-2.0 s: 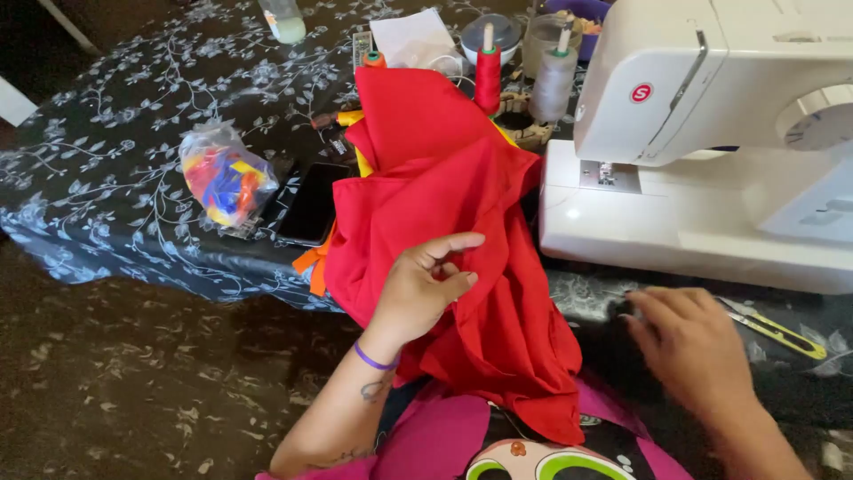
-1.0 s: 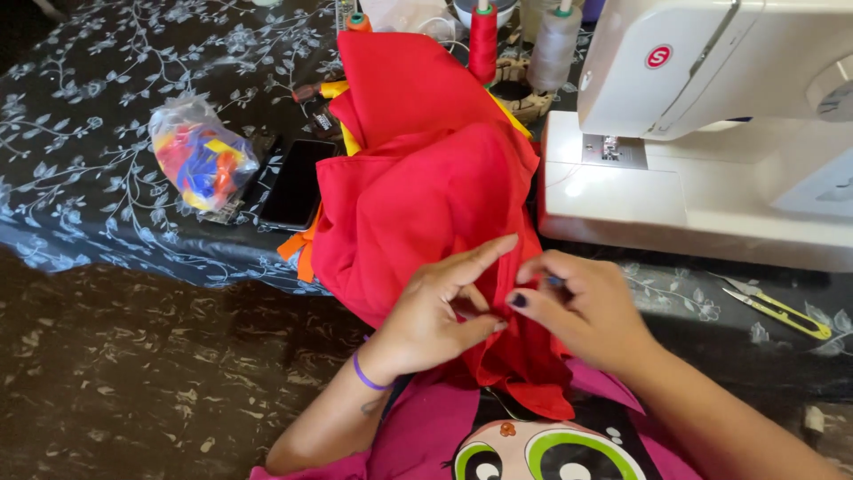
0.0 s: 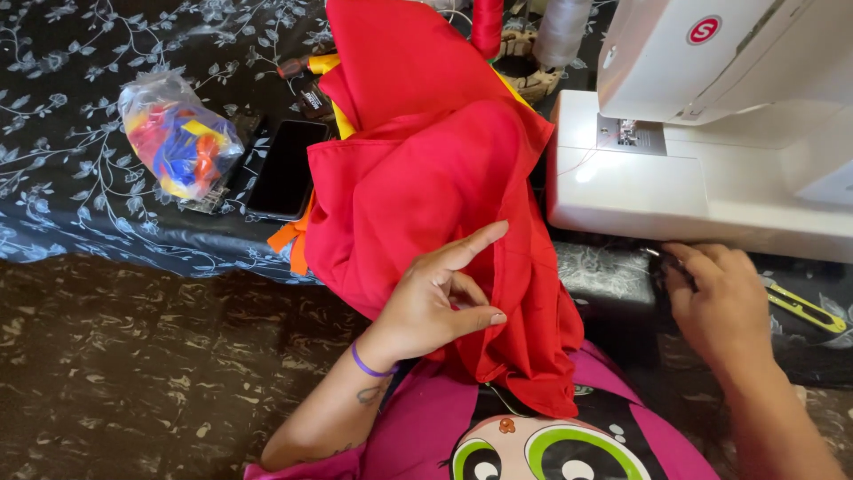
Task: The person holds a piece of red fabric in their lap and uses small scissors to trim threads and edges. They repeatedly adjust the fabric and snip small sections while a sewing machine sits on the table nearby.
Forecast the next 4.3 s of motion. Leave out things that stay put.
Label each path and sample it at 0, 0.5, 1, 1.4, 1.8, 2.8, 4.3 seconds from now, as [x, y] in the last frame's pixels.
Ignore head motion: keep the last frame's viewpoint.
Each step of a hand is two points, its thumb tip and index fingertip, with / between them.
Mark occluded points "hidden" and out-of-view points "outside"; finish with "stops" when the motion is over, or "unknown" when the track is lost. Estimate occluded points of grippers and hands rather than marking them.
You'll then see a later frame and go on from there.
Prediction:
red fabric: [446, 213] [453, 216] [462, 219] [460, 213] [453, 206] [441, 201] [432, 208]
yellow-handled thread snips: [797, 304] [784, 296] [852, 311] [640, 297] [535, 242] [519, 242] [521, 260]
small seam ripper: [666, 260] [697, 261] stops
left hand: [505, 319]/[504, 227] [487, 274]/[486, 225] [486, 250]/[487, 242] [475, 240]/[480, 238] [474, 244]/[470, 236] [480, 262]/[459, 241] [500, 302]/[497, 220]
right hand: [673, 269]/[668, 244] [815, 309]/[813, 289] [842, 319]/[836, 316] [651, 310]/[636, 289] [541, 252]/[549, 229] [525, 254]/[529, 230] [504, 275]/[512, 268]

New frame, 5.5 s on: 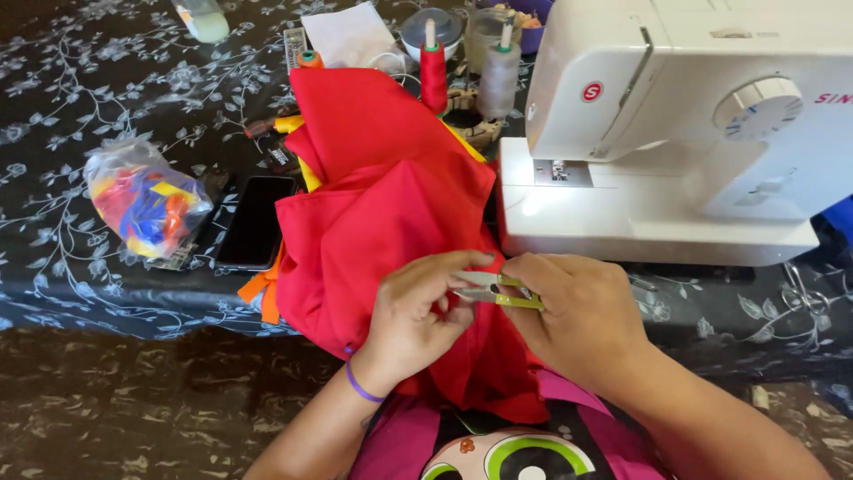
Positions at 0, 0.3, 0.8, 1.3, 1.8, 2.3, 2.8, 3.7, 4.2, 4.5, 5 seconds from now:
red fabric: [407, 247] [410, 247] [404, 254] [405, 254] [403, 252] [400, 252] [411, 261] [405, 275] [424, 276] [427, 286] [427, 271]
yellow-handled thread snips: [498, 289] [511, 278] [495, 272] [476, 278] [477, 280] [474, 278] [498, 276] [525, 325] [583, 295] [598, 354] [530, 415]
left hand: [459, 301]/[466, 298] [459, 288]/[482, 290] [440, 281]/[442, 243] [448, 287]/[447, 247] [447, 290]/[447, 251] [449, 292]/[446, 249] [395, 275]/[384, 234] [505, 364]/[452, 286] [413, 317]/[420, 316] [376, 288]/[385, 273] [368, 186]/[364, 191]
right hand: [512, 294]/[510, 281] [524, 278]/[522, 261] [495, 283]/[505, 273] [476, 283]/[487, 283] [483, 282]/[496, 291] [485, 282]/[494, 292] [510, 277]/[505, 284] [502, 347]/[499, 313] [554, 301]/[550, 285] [552, 376]/[548, 341] [512, 432]/[491, 373]

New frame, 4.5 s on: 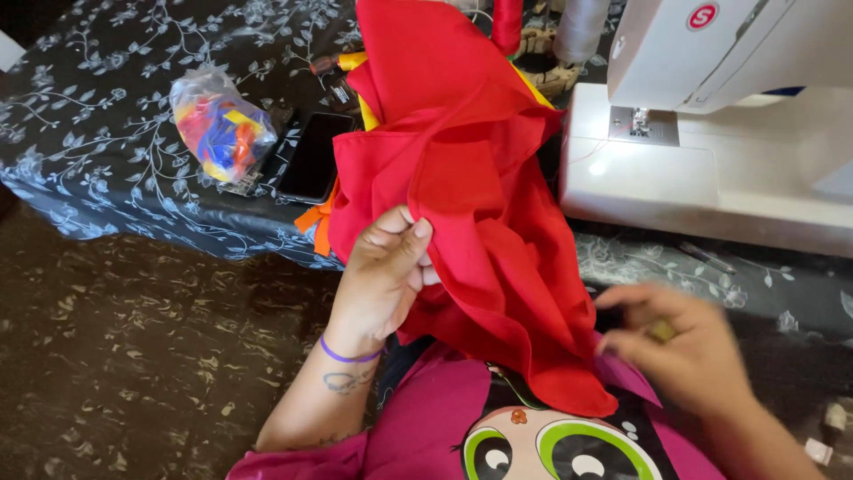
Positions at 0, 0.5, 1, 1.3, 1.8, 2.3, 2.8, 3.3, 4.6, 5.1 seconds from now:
red fabric: [477, 233] [480, 218] [483, 198] [480, 204] [470, 222] [452, 195] [447, 196] [452, 194] [478, 203] [477, 203]
yellow-handled thread snips: [656, 331] [568, 379] [501, 373] [499, 352] [512, 314] [545, 267] [549, 255] [546, 249] [536, 292] [532, 290]
left hand: [425, 229]/[436, 216] [429, 121]/[424, 126] [444, 74]/[442, 66] [445, 84]/[447, 78] [486, 195]/[456, 121] [498, 232]/[489, 169] [509, 260]/[518, 204] [519, 269]/[526, 206] [497, 238]/[485, 155] [492, 238]/[479, 152]
right hand: [598, 346]/[599, 310] [546, 393]/[533, 332] [509, 349]/[514, 341] [509, 352]/[516, 340] [497, 323]/[521, 334] [534, 276]/[554, 308] [539, 263]/[560, 286] [553, 259]/[552, 299] [525, 316]/[546, 277] [522, 316]/[541, 275]

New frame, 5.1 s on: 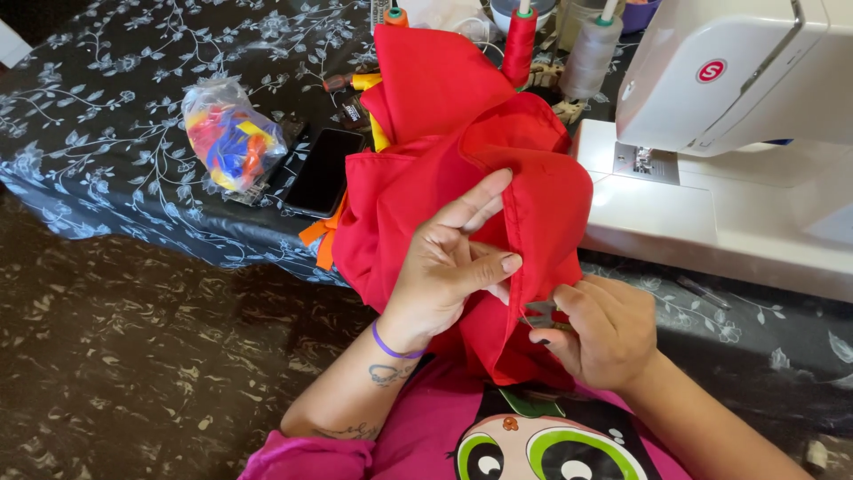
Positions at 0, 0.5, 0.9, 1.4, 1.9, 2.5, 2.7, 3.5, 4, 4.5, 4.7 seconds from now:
red fabric: [500, 227] [501, 229] [503, 225] [487, 231] [468, 224] [469, 228] [469, 227] [533, 252] [528, 253] [539, 283] [552, 348]
yellow-handled thread snips: [548, 315] [544, 315] [561, 328] [520, 342] [518, 362] [509, 386] [528, 386] outside outside outside outside
left hand: [514, 262]/[503, 177] [515, 262]/[507, 178] [501, 238]/[484, 160] [453, 145]/[423, 90] [415, 117]/[385, 83] [415, 119]/[385, 87] [411, 120]/[381, 87] [388, 109]/[390, 118] [355, 32]/[354, 52] [483, 150]/[484, 119] [645, 353]/[678, 280]
right hand: [539, 340]/[556, 300] [541, 331]/[555, 300] [526, 379]/[551, 316] [550, 324]/[534, 314] [533, 342]/[526, 336] [521, 365]/[526, 366] [558, 363]/[533, 364] [799, 311]/outside [760, 395]/outside [767, 407]/[845, 408] [768, 436]/[847, 453]

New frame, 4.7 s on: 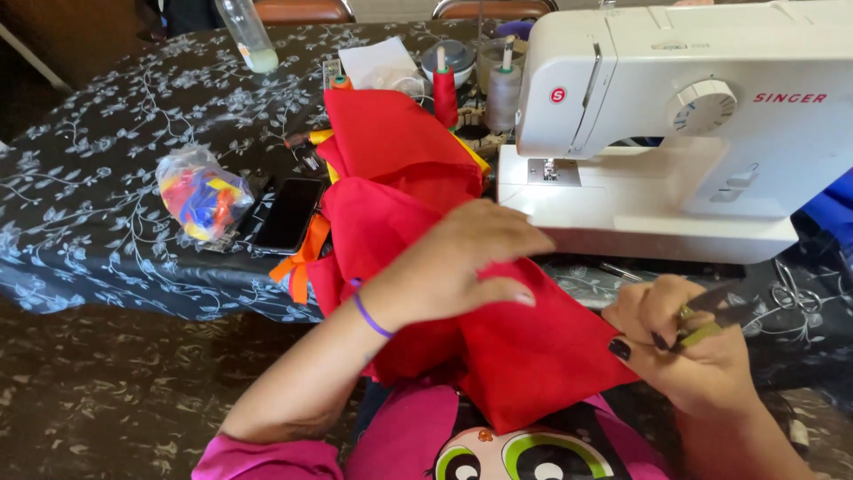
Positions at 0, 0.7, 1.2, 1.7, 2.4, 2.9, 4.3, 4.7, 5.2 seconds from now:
red fabric: [467, 313] [434, 256] [437, 272] stops
yellow-handled thread snips: [706, 317] [625, 369] [600, 450] [630, 338] [569, 366] [571, 367] [567, 354] stops
left hand: [533, 304]/[552, 246] [531, 281]/[516, 307] [525, 356]/[487, 378] [547, 341]/[550, 332] [540, 333]/[543, 321] [541, 337]/[544, 325] [551, 340]/[554, 328] [551, 339]/[552, 327] [547, 335]/[546, 327]
right hand: [623, 347]/[670, 345] [589, 347]/[608, 348] [589, 392]/[622, 408] [598, 335]/[616, 357] [559, 376]/[570, 416] [561, 375]/[571, 410] [584, 358]/[579, 403] [587, 359]/[585, 409] [586, 360]/[585, 410]

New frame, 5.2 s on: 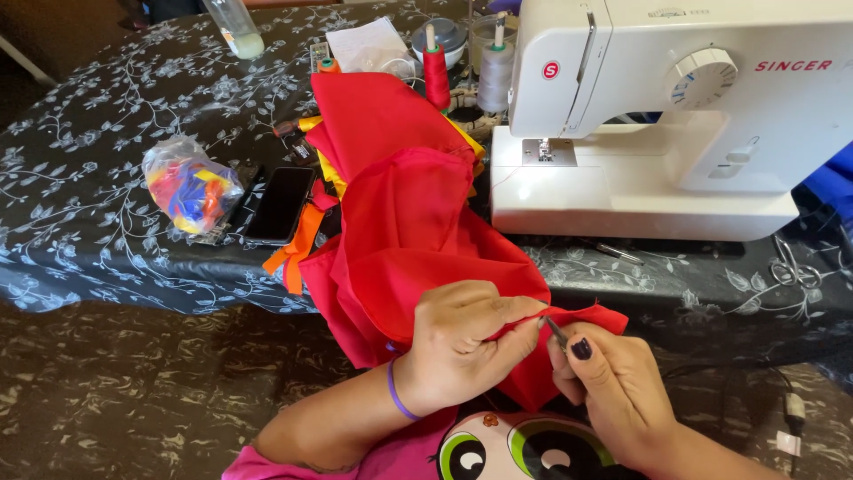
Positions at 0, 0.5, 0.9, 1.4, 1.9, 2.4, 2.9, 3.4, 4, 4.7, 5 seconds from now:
red fabric: [420, 256] [420, 257] [420, 257] [420, 256] [424, 260] [426, 254] [425, 253] [446, 268] [442, 260] [449, 267] [426, 244]
yellow-handled thread snips: [560, 333] [560, 333] [561, 334] [562, 332] [591, 340] [632, 310] [626, 324] [625, 336] [636, 324] [651, 317] [603, 302]
left hand: [540, 315]/[539, 307] [541, 315]/[540, 307] [543, 316]/[541, 307] [546, 319]/[546, 311] [551, 329]/[553, 323] [543, 319]/[547, 316] [533, 325]/[538, 323] [488, 282]/[494, 276] [419, 203]/[423, 210] [454, 211]/[448, 244] [522, 289]/[474, 259]
right hand: [580, 339]/[581, 389] [580, 338]/[583, 390] [581, 339]/[584, 391] [581, 339]/[580, 386] [606, 332]/[585, 377] [605, 301]/[591, 311] [603, 318]/[590, 327] [586, 345]/[626, 368] [609, 342]/[634, 359] [624, 325]/[608, 321] [576, 309]/[573, 316]

